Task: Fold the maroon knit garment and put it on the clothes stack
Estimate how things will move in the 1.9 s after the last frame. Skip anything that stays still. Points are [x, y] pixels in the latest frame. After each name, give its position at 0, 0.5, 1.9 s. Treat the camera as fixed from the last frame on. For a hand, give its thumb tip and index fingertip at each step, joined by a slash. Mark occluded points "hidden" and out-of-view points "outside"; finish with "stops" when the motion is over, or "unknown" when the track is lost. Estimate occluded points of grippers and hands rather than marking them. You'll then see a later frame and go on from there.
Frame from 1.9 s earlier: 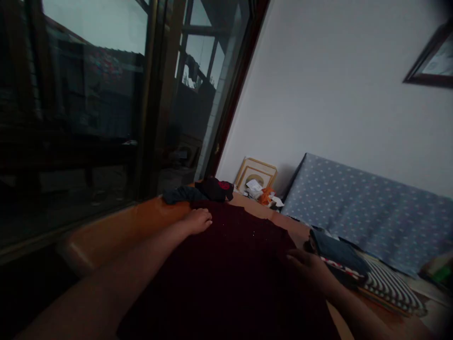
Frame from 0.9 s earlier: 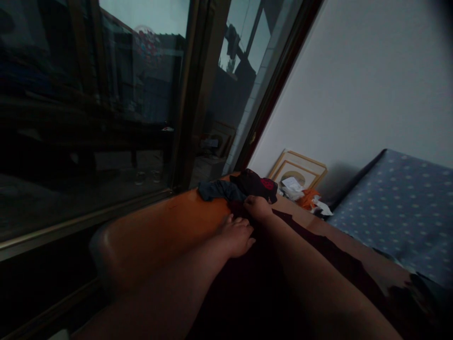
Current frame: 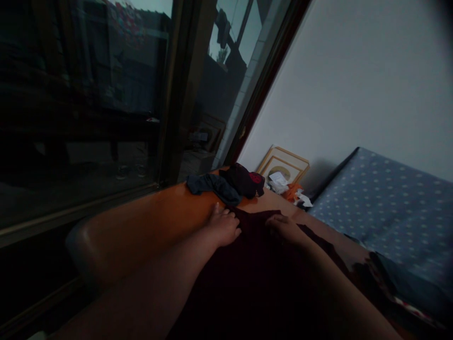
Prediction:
left hand: [242, 231]/[238, 228] [242, 230]/[238, 228] [231, 217]/[230, 219]
right hand: [268, 223]/[267, 227] [259, 227]/[262, 228] [253, 219]/[252, 225]

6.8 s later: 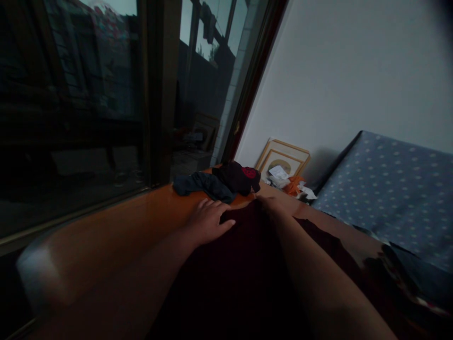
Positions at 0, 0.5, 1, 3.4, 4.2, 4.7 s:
maroon knit garment: [255, 279] [253, 279] [258, 281] [251, 277] [258, 287] [258, 286]
left hand: [234, 223]/[232, 213] [233, 224]/[228, 224] [223, 222]/[227, 218] [221, 213]/[220, 217] [225, 221]/[224, 224] [225, 226]/[221, 226]
right hand: [260, 196]/[262, 197] [257, 194]/[258, 198] [262, 221]/[261, 219] unknown

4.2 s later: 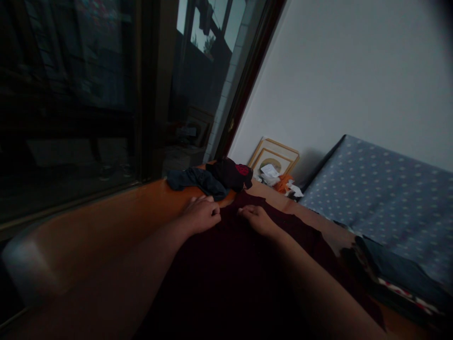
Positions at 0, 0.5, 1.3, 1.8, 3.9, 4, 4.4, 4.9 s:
maroon knit garment: [248, 274] [248, 273] [265, 283] [270, 304] outside outside outside outside
left hand: [219, 215]/[217, 218] [218, 219]/[215, 220] [204, 194]/[206, 198] [198, 189]/[200, 191] unknown
right hand: [240, 212]/[238, 219] [241, 224]/[239, 226] [206, 270]/[199, 270] outside/[143, 319] unknown

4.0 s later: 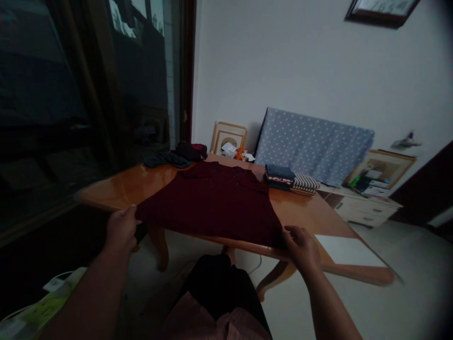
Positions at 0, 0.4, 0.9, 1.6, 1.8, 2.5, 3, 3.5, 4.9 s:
left hand: [136, 208]/[137, 212] [140, 221]/[135, 218] [155, 219]/[153, 225] [154, 216]/[159, 216] [160, 225]/[166, 223] [176, 234]/[182, 230] [170, 237]/[177, 236] [171, 239]/[174, 241] [207, 225]/[203, 225]
right hand: [284, 231]/[284, 229] [233, 240]/[230, 238] [198, 245]/[195, 238] [193, 237]/[192, 228] [191, 237]/[191, 230] [199, 241]/[197, 236] [201, 241]/[198, 239] [202, 246]/[199, 243] [282, 235]/[279, 235]

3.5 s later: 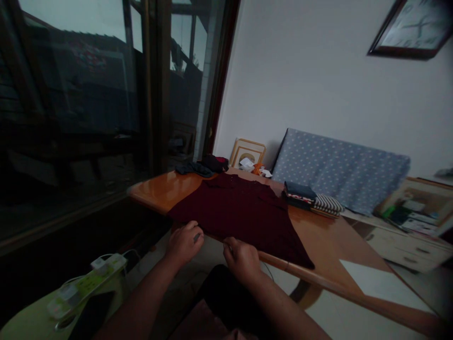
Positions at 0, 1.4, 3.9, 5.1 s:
left hand: [201, 236]/[203, 238] [232, 229]/[228, 229] [227, 171]/[226, 172] [231, 174]/[230, 173]
right hand: [228, 246]/[224, 244] [304, 251]/[301, 251] [264, 185]/[265, 185] [267, 183]/[266, 182]

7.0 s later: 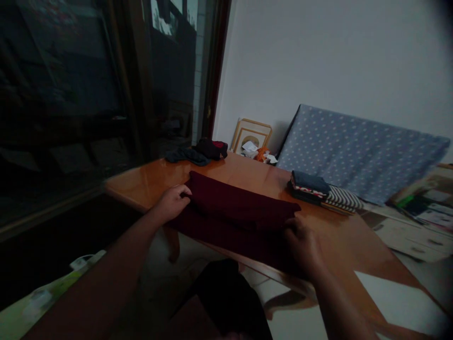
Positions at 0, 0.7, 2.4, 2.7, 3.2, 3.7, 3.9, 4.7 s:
maroon knit garment: [237, 219] [238, 221] [232, 218] [239, 214] [258, 217] [259, 215] [257, 219] [264, 211]
left hand: [188, 199]/[192, 197] [184, 225]/[190, 217] [198, 178]/[198, 176] [204, 177]/[204, 176] [228, 172]/[226, 170] [222, 172]/[218, 173] [221, 173]/[219, 174] [220, 192]/[213, 194]
right hand: [288, 230]/[285, 225] [289, 256]/[281, 240] [292, 209]/[291, 207] [302, 206]/[301, 204] [316, 200]/[315, 195] [310, 203]/[309, 202] [309, 209]/[309, 207] [313, 230]/[309, 224]

